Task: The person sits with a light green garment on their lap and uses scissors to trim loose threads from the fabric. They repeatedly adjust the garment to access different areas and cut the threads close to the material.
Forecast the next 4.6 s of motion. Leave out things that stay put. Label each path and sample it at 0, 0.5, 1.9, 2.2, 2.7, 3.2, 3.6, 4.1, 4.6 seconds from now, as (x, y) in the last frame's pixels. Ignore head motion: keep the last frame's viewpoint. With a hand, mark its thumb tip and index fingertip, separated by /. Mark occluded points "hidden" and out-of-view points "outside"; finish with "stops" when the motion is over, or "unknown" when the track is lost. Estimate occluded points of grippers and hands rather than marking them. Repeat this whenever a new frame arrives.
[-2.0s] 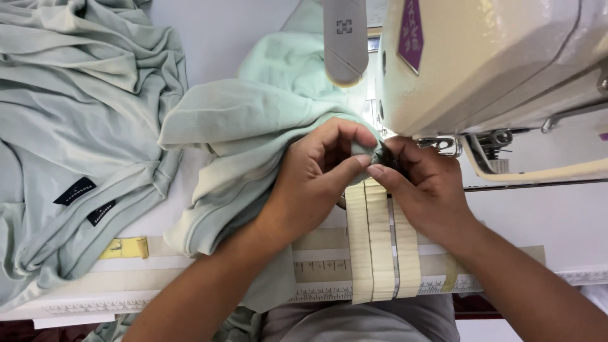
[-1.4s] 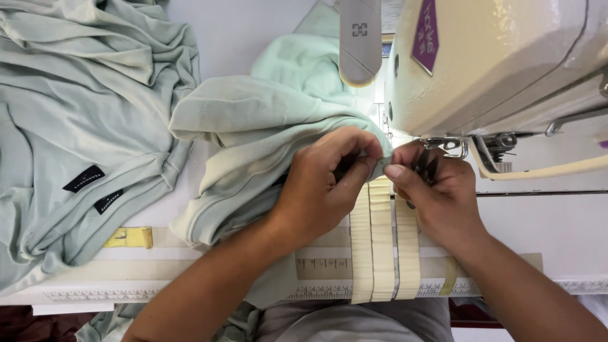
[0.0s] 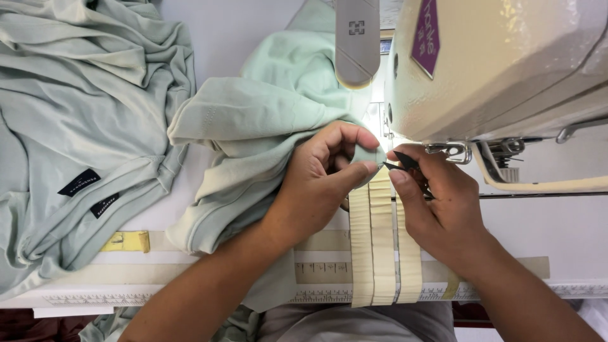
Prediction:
small black thread snips: (407, 165) (422, 168) (425, 169) (405, 172) (404, 171) (399, 175) (399, 174) (402, 175) (399, 186)
left hand: (373, 165)/(373, 149) (372, 161)/(375, 147) (373, 161)/(374, 139) (370, 163)/(372, 135) (372, 167)/(375, 140) (371, 162)/(374, 133) (370, 163)/(373, 132) (371, 166)/(376, 134) (368, 162)/(368, 130)
right hand: (398, 174)/(395, 151) (397, 165)/(395, 164) (398, 171)/(397, 176) (393, 177)/(395, 154) (397, 169)/(400, 160) (390, 181)/(391, 164) (393, 176)/(391, 164) (392, 178)/(390, 171) (389, 188)/(381, 188)

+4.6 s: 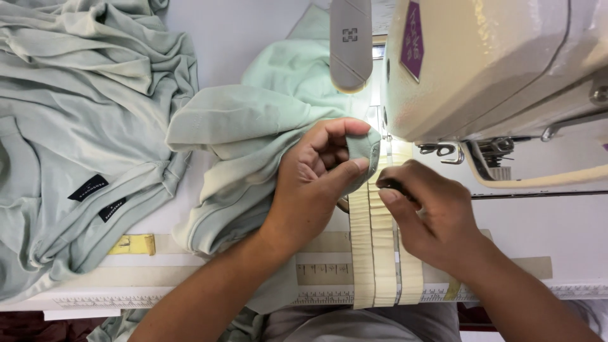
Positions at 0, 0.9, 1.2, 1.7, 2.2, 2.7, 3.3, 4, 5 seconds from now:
light green shirt: (275, 135) (275, 136) (276, 135) (242, 229) outside outside outside outside (289, 148)
small black thread snips: (397, 187) (391, 180) (388, 174) (461, 318) outside outside outside outside (407, 194)
left hand: (366, 163)/(366, 132) (360, 158)/(359, 127) (363, 160)/(361, 130) (333, 321)/(378, 329) outside outside outside outside (343, 168)/(351, 145)
right hand: (387, 189)/(380, 189) (382, 189)/(379, 172) (385, 182)/(383, 173) (405, 309)/(392, 213) outside/(430, 334) outside outside (450, 326)/(447, 316) (368, 170)/(371, 167)

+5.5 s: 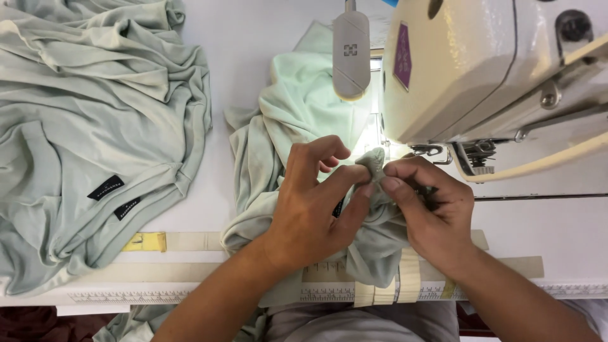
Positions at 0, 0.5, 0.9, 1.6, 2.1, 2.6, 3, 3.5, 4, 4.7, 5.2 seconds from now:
light green shirt: (296, 152) (296, 150) (298, 151) (296, 149) (295, 150) (295, 148) (296, 157) (351, 307) outside outside outside
small black thread snips: (425, 194) (426, 191) (432, 199) (420, 203) (418, 202) (421, 196) (419, 213) outside outside outside outside
left hand: (366, 184)/(365, 178) (365, 184)/(369, 178) (362, 190)/(365, 190) (367, 184)/(370, 180) (365, 189)/(367, 189) (364, 184)/(365, 184) (353, 176)/(374, 157) (352, 329)/(364, 326) outside outside outside
right hand: (390, 179)/(388, 173) (391, 179)/(388, 173) (395, 180)/(392, 184) (384, 185)/(389, 184) (387, 182)/(386, 188) (391, 179)/(383, 186) (386, 194)/(387, 177) (495, 337)/(481, 335) outside outside outside

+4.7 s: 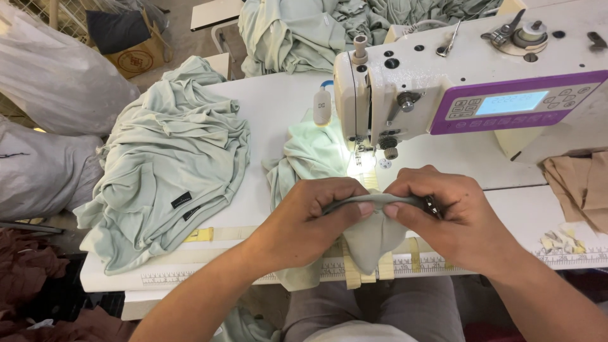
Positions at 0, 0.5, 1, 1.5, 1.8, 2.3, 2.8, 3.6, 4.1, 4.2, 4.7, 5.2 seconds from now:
light green shirt: (337, 199) (340, 201) (336, 200) (331, 195) (324, 194) (319, 184) (318, 176) (319, 178) (318, 176) (319, 177) (320, 178) (318, 174)
small black thread snips: (429, 205) (435, 205) (444, 197) (412, 198) (379, 185) (375, 176) (372, 178) (377, 180) (371, 178) stops
left hand: (369, 203)/(364, 227) (359, 210)/(375, 204) (367, 207)/(372, 205) (358, 198)/(367, 204) (339, 182)/(345, 186) (339, 173)/(340, 173) (336, 169)/(339, 173) (335, 171)/(340, 173) (337, 173)/(339, 174) (339, 173)/(339, 174) (339, 179)/(337, 175) (333, 169)/(339, 170)
right hand: (386, 207)/(378, 205) (390, 209)/(386, 206) (400, 194)/(397, 189) (379, 194)/(372, 196) (356, 190)/(356, 191) (355, 178)/(357, 181) (352, 179)/(352, 182) (357, 182)/(356, 184) (351, 179)/(349, 181) stops

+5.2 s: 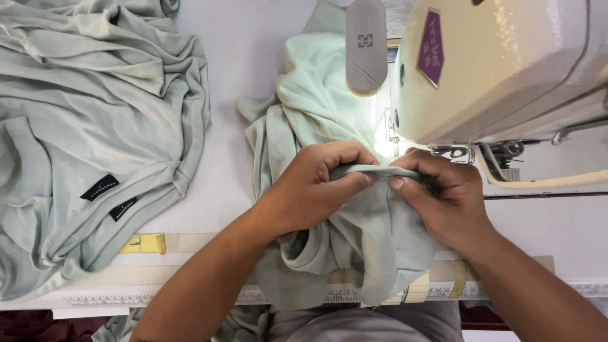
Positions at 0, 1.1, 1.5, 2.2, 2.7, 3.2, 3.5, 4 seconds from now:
light green shirt: (335, 171) (301, 116) (301, 115) (301, 114) (304, 118) (304, 117) (303, 118) (301, 121)
small black thread snips: (428, 183) (380, 159) (382, 158) (380, 158) (404, 173) (408, 172) (384, 170) (389, 168)
left hand: (369, 174)/(380, 177) (348, 140)/(353, 154) (347, 143)/(352, 156) (348, 142)/(354, 157) (362, 152)/(351, 162) (373, 160)/(346, 169) (361, 153)/(331, 170) (362, 153)/(332, 172)
right hand: (393, 177)/(388, 180) (372, 160)/(381, 152) (373, 160)/(383, 153) (372, 158)/(382, 153) (377, 161)/(375, 158) (383, 161)/(385, 173) (377, 176)/(381, 155) (383, 170)/(387, 159)

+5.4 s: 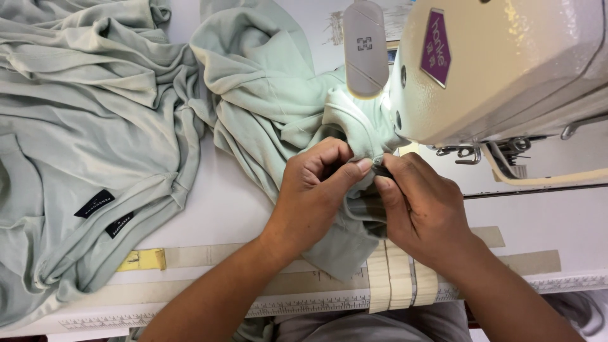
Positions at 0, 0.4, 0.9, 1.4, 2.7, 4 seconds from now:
small black thread snips: (383, 171) (381, 177) (424, 173) (413, 178) (400, 175) (401, 179)
left hand: (365, 161)/(337, 181) (369, 162)/(340, 183) (370, 161)/(353, 178) (379, 172)/(364, 181) (371, 167)/(373, 176) (373, 170)/(375, 179)
right hand: (385, 180)/(380, 163) (386, 185)/(382, 169) (397, 172)/(395, 174) (390, 176)/(385, 184) (397, 174)/(397, 165) (398, 178)/(400, 167)

